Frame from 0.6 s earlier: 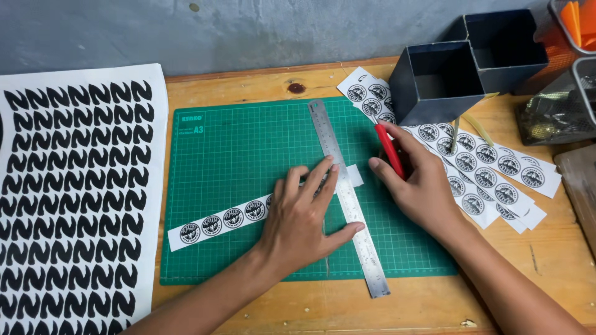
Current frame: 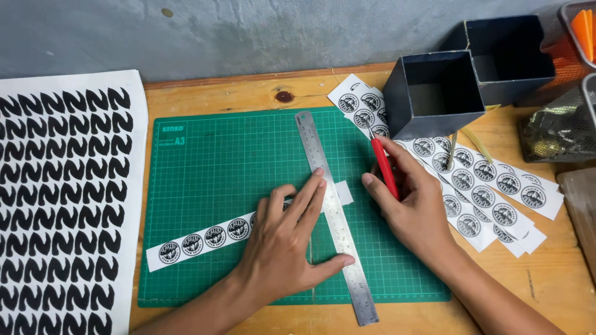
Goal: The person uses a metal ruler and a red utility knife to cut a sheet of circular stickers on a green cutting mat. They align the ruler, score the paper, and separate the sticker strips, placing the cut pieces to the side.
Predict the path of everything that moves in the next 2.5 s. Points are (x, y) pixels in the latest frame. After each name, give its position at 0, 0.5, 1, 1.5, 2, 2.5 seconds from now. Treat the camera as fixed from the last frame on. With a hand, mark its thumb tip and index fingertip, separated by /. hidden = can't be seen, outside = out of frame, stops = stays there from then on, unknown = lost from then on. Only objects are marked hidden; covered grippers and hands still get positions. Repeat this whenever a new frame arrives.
left hand: (353, 258)/(325, 183) (355, 254)/(329, 188) (355, 253)/(329, 198) (354, 251)/(329, 194) (353, 246)/(327, 191) (353, 247)/(325, 191)

